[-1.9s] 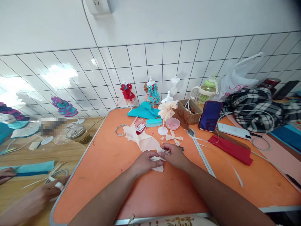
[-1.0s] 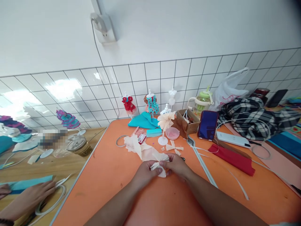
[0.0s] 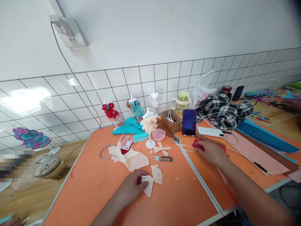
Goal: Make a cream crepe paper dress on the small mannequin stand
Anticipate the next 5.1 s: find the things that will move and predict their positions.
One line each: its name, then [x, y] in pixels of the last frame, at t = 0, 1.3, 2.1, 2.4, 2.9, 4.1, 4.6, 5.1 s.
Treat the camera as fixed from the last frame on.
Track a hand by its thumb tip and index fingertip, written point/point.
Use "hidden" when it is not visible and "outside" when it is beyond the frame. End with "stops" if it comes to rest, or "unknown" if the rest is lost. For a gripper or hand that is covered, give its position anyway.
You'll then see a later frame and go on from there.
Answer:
long white tape strip: [213, 162] hidden [206, 163] [209, 165] [208, 161] stops
small white tape piece: hidden hidden [148, 165] [148, 167] [144, 161] [150, 170] [149, 170] [148, 172]
left hand: [147, 182]/[149, 178] [153, 182]/[157, 181] [144, 180]/[150, 160] [143, 184]/[151, 162] [134, 176]/[146, 157] [150, 172]/[154, 174] [146, 173]/[150, 174] [147, 175]/[153, 178]
right hand: [196, 148]/[195, 147] [158, 175]/[160, 180] [187, 150]/[185, 148] [186, 152]/[187, 149] [152, 164]/[145, 162] [151, 167]/[151, 169] [149, 171]/[145, 171] [151, 173]/[146, 170]

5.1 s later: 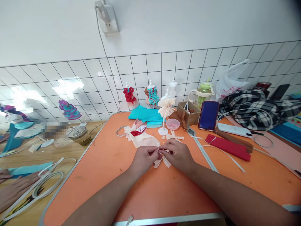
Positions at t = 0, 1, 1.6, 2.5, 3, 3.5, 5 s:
small white tape piece: [159, 149] [167, 144] hidden hidden hidden hidden hidden
left hand: [158, 151]/[163, 156] [159, 151]/[163, 153] [162, 150]/[166, 150] [161, 150]/[165, 151] [163, 152]/[167, 152] [163, 151]/[166, 153] [160, 159]/[163, 155]
right hand: [162, 150]/[158, 148] [168, 139]/[170, 140] [192, 105]/[189, 99] [200, 98]/[197, 96] [166, 143]/[161, 145] [164, 148]/[163, 148] [173, 138]/[168, 138]

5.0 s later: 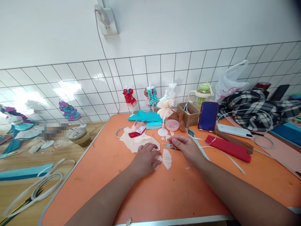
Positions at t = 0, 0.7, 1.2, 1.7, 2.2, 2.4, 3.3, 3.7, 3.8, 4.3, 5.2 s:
cream pleated crepe paper bow: [163, 159] [163, 157] [160, 153] [159, 153] [158, 150] [160, 153] [163, 153] [164, 154] [164, 155] [178, 133] [173, 103]
left hand: [159, 161]/[162, 157] [167, 158]/[166, 157] [160, 151]/[160, 154] [160, 151]/[161, 154] [159, 149]/[162, 151] [162, 152]/[163, 149] [160, 159]/[163, 148] [161, 162]/[167, 151] [161, 158]/[166, 150] [164, 127]/[157, 121] unknown
right hand: [171, 140]/[167, 140] [166, 147]/[184, 123] [166, 154]/[160, 151] [166, 154]/[160, 150] [170, 145]/[166, 142] [164, 149]/[164, 147] [166, 152]/[162, 145] [165, 155]/[161, 149] [166, 154]/[162, 148] [179, 134]/[174, 132] [176, 113]/[172, 113]

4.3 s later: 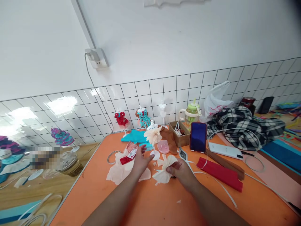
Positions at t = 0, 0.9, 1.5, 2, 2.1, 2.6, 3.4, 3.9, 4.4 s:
cream pleated crepe paper bow: [165, 169] [154, 150] [151, 148] [150, 149] [150, 149] [150, 150] [152, 150] [152, 153] [149, 150]
small mannequin stand with cream dress: [153, 136] [150, 142] [146, 149] [148, 146] [148, 146] [150, 147] [150, 148] [154, 150] [151, 149]
right hand: [166, 170]/[163, 165] [155, 162]/[154, 158] [153, 149]/[153, 144] [153, 149]/[152, 145] [153, 149]/[153, 145] [153, 150]/[155, 140] [160, 144]/[164, 135] [160, 153]/[154, 152] [153, 159]/[148, 155]

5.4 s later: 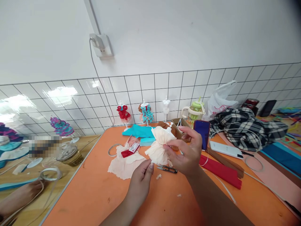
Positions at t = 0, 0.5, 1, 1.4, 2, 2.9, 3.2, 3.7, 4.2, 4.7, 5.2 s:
cream pleated crepe paper bow: [160, 146] [168, 151] [170, 154] [169, 152] [165, 150] [168, 150] [163, 146] [141, 129] [150, 128] [148, 132] [148, 132]
small mannequin stand with cream dress: [162, 144] [169, 149] [171, 151] [170, 150] [166, 148] [168, 148] [164, 144] [141, 129] [150, 128] [149, 133] [148, 132]
narrow twisted cream crepe paper bow: [168, 162] [168, 162] [168, 162] [168, 162] [168, 162] [168, 162] [168, 162] [168, 162] [168, 157] [166, 156] [161, 165]
left hand: [154, 164]/[153, 176] [161, 169]/[158, 182] [166, 172]/[164, 184] [164, 170]/[164, 181] [160, 167]/[159, 179] [162, 169]/[159, 182] [159, 167]/[160, 179] [150, 147]/[151, 147] [154, 137]/[154, 137] [153, 145]/[152, 142] [158, 168]/[158, 163]
right hand: [166, 144]/[169, 145] [174, 139]/[177, 142] [182, 134]/[185, 134] [168, 145]/[171, 131] [176, 143]/[173, 138] [172, 144]/[172, 134] [164, 149]/[172, 123] [176, 139]/[175, 130] [173, 159]/[171, 158] [174, 155]/[171, 154] [167, 162]/[162, 160]

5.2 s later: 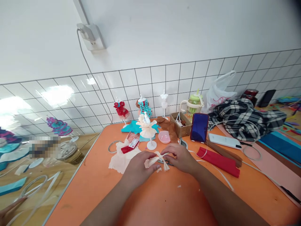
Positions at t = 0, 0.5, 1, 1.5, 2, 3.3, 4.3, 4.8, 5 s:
narrow twisted cream crepe paper bow: [160, 158] [154, 152] [149, 143] [144, 146] [148, 147] [153, 149] [150, 148] [149, 144] [149, 145]
left hand: [157, 162]/[157, 157] [154, 152]/[156, 147] [144, 143]/[149, 142] [142, 142]/[143, 141] [150, 148]/[148, 141] [153, 147]/[153, 146] [154, 149]/[153, 150] [148, 144]/[148, 138] [148, 144]/[148, 141]
right hand: [166, 156]/[161, 154] [152, 147]/[151, 145] [151, 144]/[151, 142] [149, 147]/[148, 139] [154, 144]/[155, 146] [154, 140]/[154, 142] [153, 146]/[151, 144] [152, 141]/[154, 142] [153, 142]/[153, 138]

